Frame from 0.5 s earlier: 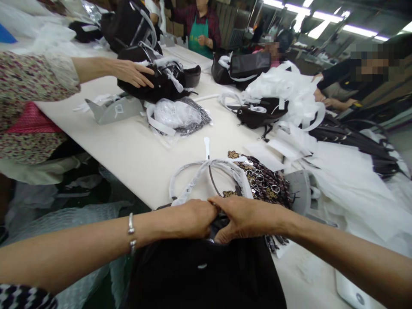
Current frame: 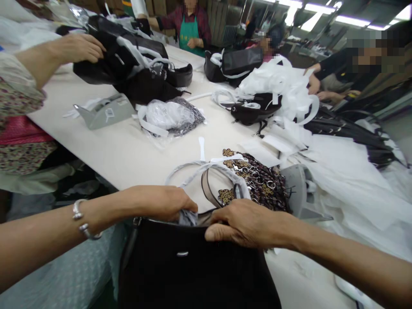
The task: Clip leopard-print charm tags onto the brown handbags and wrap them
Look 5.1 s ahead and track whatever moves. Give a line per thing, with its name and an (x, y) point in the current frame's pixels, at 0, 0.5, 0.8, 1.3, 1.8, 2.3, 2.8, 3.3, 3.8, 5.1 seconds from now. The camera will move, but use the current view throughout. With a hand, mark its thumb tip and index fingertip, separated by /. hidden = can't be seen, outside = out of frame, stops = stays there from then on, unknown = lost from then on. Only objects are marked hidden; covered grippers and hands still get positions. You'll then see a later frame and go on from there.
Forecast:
dark brown handbag with white-wrapped handles: (196, 264) (201, 257) (192, 228) (192, 231) (197, 245) (196, 246) (193, 251) (194, 245) (187, 227) (186, 232)
right hand: (209, 237)/(216, 236) (212, 207)/(217, 212) (206, 180)/(216, 187) (206, 195)/(215, 193) (211, 200)/(218, 196) (214, 198)/(220, 183) (213, 197)/(219, 186) (219, 194)/(222, 180) (223, 221)/(221, 222) (246, 197)/(243, 192)

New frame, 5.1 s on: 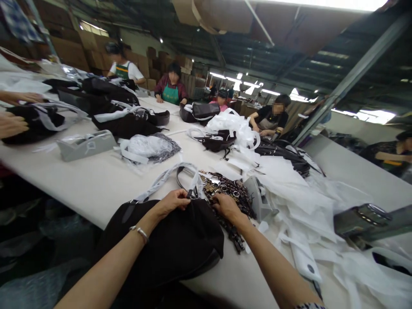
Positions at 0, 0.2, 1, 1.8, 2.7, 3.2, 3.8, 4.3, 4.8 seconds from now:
leopard-print charm with ring and braided strap: hidden (225, 194) (195, 183) (188, 183) (187, 185) (183, 191) (185, 194) (179, 194) (173, 193)
left hand: (192, 201)/(186, 199) (191, 201)/(186, 199) (185, 196)/(185, 199) (182, 194)/(181, 198) (174, 187)/(174, 191) (171, 185)/(171, 192) (165, 183)/(168, 180) (167, 187)/(169, 190) (166, 188)/(166, 189)
right hand: (216, 205)/(214, 201) (223, 192)/(221, 195) (189, 187)/(195, 184) (185, 186)/(191, 181) (184, 185)/(191, 178) (181, 180)/(183, 180) (176, 185)/(180, 189) (166, 185)/(173, 188) (167, 185)/(170, 188)

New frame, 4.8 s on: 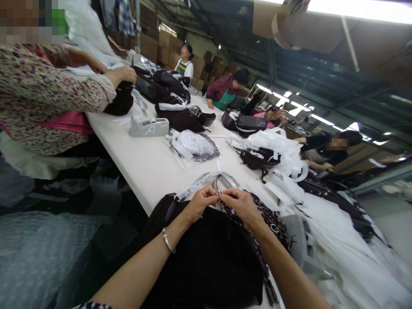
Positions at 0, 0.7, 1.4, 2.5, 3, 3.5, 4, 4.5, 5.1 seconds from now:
leopard-print charm with ring and braided strap: (225, 205) (220, 199) (220, 197) (282, 264) (237, 236) (231, 226) (230, 226) (226, 232) (227, 236)
left hand: (221, 197)/(216, 197) (218, 193)/(216, 196) (219, 193)/(217, 196) (232, 213)/(227, 216) (242, 219)/(232, 216) (238, 219)/(231, 218) (236, 221)/(231, 219) (233, 225)/(231, 218) (232, 224)/(228, 224)
right hand: (222, 195)/(220, 197) (223, 200)/(220, 200) (223, 194)/(220, 195) (275, 231)/(270, 239) (241, 216)/(242, 222) (239, 214)/(241, 218) (235, 214)/(236, 219) (239, 227)/(240, 227) (237, 235)/(236, 242)

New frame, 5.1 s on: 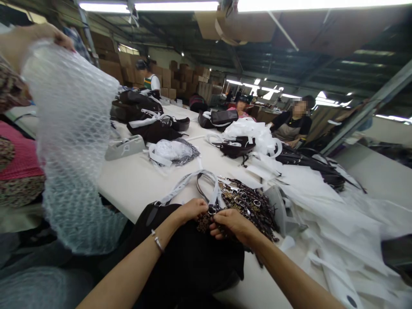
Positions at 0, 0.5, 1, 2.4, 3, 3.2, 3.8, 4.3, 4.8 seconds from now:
dark brown handbag with white-wrapped handles: (184, 251) (184, 254) (186, 254) (180, 243) (192, 226) (199, 225) (201, 233) (200, 208) (193, 211)
leopard-print charm with ring and braided strap: (206, 221) (210, 223) (212, 222) (209, 239) (214, 229) (221, 227) (228, 224) (222, 214) (215, 223)
left hand: (209, 210)/(208, 211) (205, 222)/(211, 209) (211, 223)/(210, 217) (217, 226)/(212, 229) (224, 228)/(217, 227) (229, 227)/(222, 226) (237, 217)/(230, 216) (235, 215)/(228, 210) (228, 219)/(222, 217)
right hand: (214, 217)/(213, 222) (211, 228)/(210, 231) (212, 225)/(211, 226) (217, 233)/(215, 232) (230, 203)/(227, 203) (226, 202)/(228, 206) (233, 193)/(234, 192) (245, 196)/(246, 197) (299, 268)/(292, 265)

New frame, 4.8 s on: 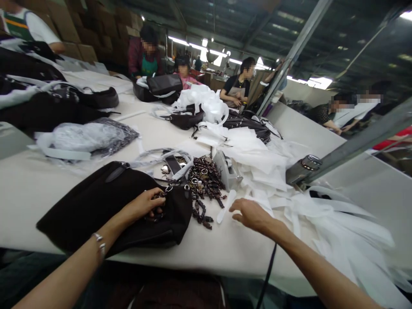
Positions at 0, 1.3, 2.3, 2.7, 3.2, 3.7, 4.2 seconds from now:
dark brown handbag with white-wrapped handles: (119, 209) (125, 215) (126, 214) (126, 214) (126, 214) (131, 209) (131, 210)
leopard-print charm with ring and braided strap: (156, 209) hidden (178, 210) (161, 202) (152, 200) (158, 197) (163, 205)
left hand: (169, 200)/(166, 199) (172, 199)/(175, 186) (191, 186)/(186, 204) (164, 179)/(163, 194) (178, 189)/(181, 205) (168, 182)/(171, 179) (169, 197)/(176, 181)
right hand: (236, 214)/(232, 214) (222, 205)/(220, 207) (237, 213)/(236, 216) (253, 209)/(240, 197) (195, 186)/(192, 184) unknown

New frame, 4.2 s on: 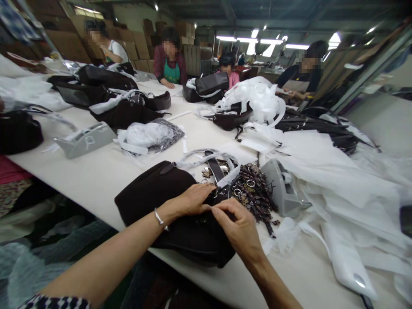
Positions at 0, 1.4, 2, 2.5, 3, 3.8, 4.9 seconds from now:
dark brown handbag with white-wrapped handles: (174, 213) (167, 216) stops
leopard-print charm with ring and braided strap: (203, 215) (203, 206) (202, 209) (201, 211) stops
left hand: (210, 207)/(218, 189) (208, 205)/(208, 205) (204, 199)/(208, 204) (198, 203)/(202, 203) (203, 192)/(203, 204) (202, 202)/(204, 202) (202, 201)/(201, 200)
right hand: (217, 208)/(215, 213) (217, 204)/(215, 208) (216, 202)/(214, 206) (212, 203)/(209, 208) (212, 206)/(207, 205) (215, 204)/(214, 206) (214, 200)/(213, 204)

